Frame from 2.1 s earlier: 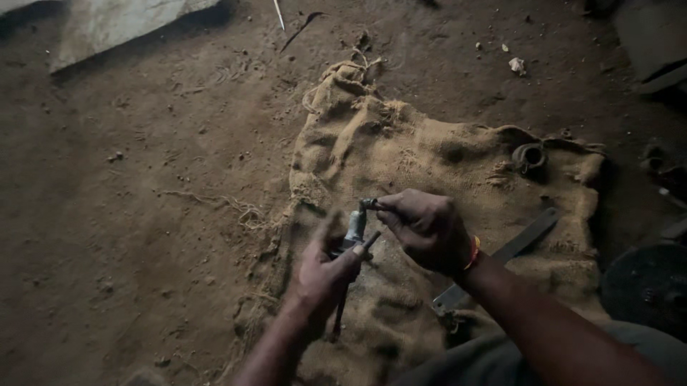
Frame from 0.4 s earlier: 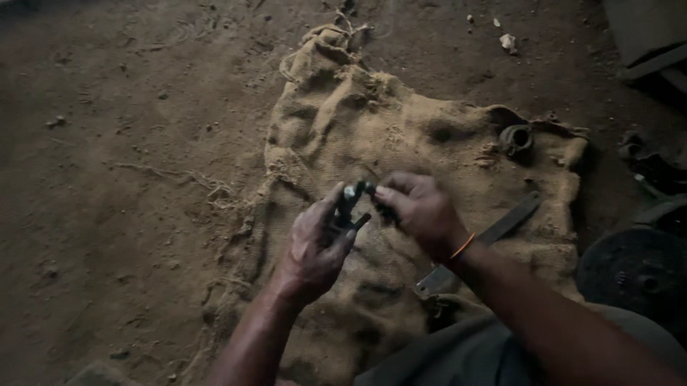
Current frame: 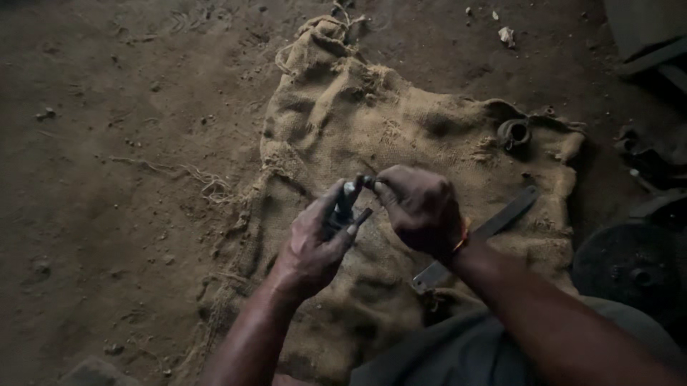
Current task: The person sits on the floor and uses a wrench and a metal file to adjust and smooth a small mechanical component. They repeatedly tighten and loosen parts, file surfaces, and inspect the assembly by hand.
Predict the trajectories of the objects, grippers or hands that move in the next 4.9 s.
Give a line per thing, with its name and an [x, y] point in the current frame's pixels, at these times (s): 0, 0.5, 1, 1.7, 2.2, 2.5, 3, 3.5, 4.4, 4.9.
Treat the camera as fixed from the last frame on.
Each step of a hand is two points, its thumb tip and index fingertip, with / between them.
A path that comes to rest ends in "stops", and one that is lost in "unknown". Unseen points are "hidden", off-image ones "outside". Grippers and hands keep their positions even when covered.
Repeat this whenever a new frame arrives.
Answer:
metal lever assembly with silver ball joint: [342, 214] [318, 215] [342, 231] [349, 226] [348, 225] [345, 231] stops
thin round metal file: [379, 186] [394, 183] [380, 187] [381, 190] [379, 190] [374, 199] [382, 200] [385, 197] [395, 191] [386, 196]
left hand: [358, 228]/[348, 183] [324, 218]/[317, 186] [341, 224]/[350, 209] [362, 240]/[346, 205] [365, 235]/[343, 200] [347, 212]/[353, 203] [351, 213]/[360, 196] [351, 214]/[362, 194] [347, 209]/[359, 195] [349, 210]/[359, 199]
right hand: [386, 187]/[381, 193] [398, 180]/[391, 191] [389, 189]/[384, 189] [382, 191]/[380, 194] [378, 188]/[375, 176] [371, 192]/[374, 191] [384, 191]/[384, 193] [388, 188]/[383, 189] [387, 196]/[384, 175] [385, 193]/[380, 187]

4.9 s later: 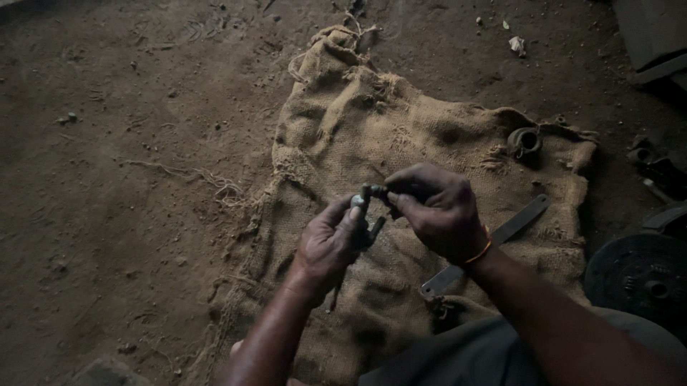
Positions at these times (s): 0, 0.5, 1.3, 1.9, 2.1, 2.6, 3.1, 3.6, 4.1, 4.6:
thin round metal file: [395, 194] [396, 192] [395, 191] [392, 192] [393, 189] [382, 194] [392, 197] [391, 197] [366, 204] hidden
left hand: [357, 207]/[366, 197] [358, 208]/[367, 202] [358, 206]/[367, 201] [357, 207]/[365, 202] [355, 207]/[363, 202] [350, 204]/[360, 207] [357, 202]/[370, 203] [358, 201]/[372, 201] [343, 192]/[363, 206] [349, 193]/[359, 200]
right hand: [393, 191]/[389, 185] [398, 187]/[392, 185] [394, 187]/[391, 185] [396, 191]/[388, 186] [394, 193]/[388, 185] [381, 197]/[376, 194] [394, 194]/[393, 194] [392, 193]/[390, 189] [370, 204]/[374, 201] [369, 211]/[369, 205]

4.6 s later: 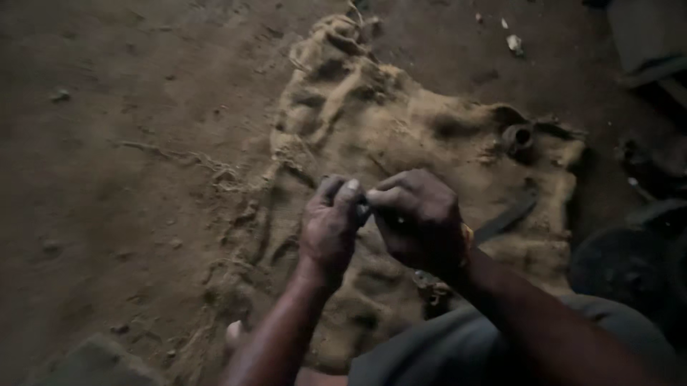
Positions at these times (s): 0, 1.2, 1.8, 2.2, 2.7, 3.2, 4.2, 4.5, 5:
metal lever assembly with silver ball joint: [357, 212] [350, 220] [355, 226] [354, 220] [361, 225] [353, 220] [366, 222] [378, 201] [374, 216]
thin round metal file: hidden hidden hidden hidden hidden hidden hidden [408, 197] [401, 209]
left hand: [355, 182]/[364, 189] [346, 192]/[347, 199] [351, 184]/[356, 193] [355, 188]/[356, 197] [358, 187]/[359, 197] [354, 185]/[356, 195] [362, 182]/[369, 192] [392, 224]/[385, 184] [400, 240]/[391, 200]
right hand: [375, 199]/[376, 192] [366, 209]/[368, 211] [366, 210]/[367, 210] [366, 206]/[369, 208] [356, 210]/[356, 211] [344, 207]/[350, 204] [378, 204]/[381, 204] [407, 189]/[410, 185] [400, 197]/[400, 197]

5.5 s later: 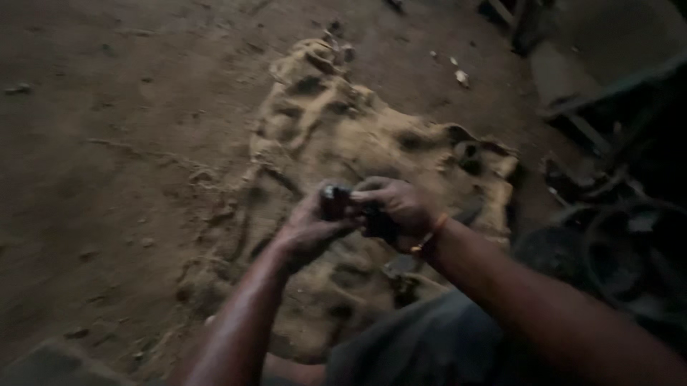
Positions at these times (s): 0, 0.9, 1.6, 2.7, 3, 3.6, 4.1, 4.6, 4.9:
metal lever assembly with silver ball joint: [334, 203] [328, 197] [324, 199] [324, 192] [321, 192] [325, 195] stops
left hand: [355, 225]/[346, 192] [349, 223]/[341, 192] [346, 225]/[337, 196] [347, 215]/[331, 179] [346, 214]/[333, 182] [347, 215]/[335, 184] [346, 215]/[334, 183] [349, 219]/[335, 185] [348, 220]/[338, 192]
right hand: [354, 192]/[353, 192] [345, 186]/[347, 183] [345, 190]/[349, 191] [358, 188]/[362, 187] [357, 191]/[356, 189] [343, 185]/[343, 176] [347, 186]/[339, 180] [344, 186]/[344, 186] [350, 189]/[348, 187]

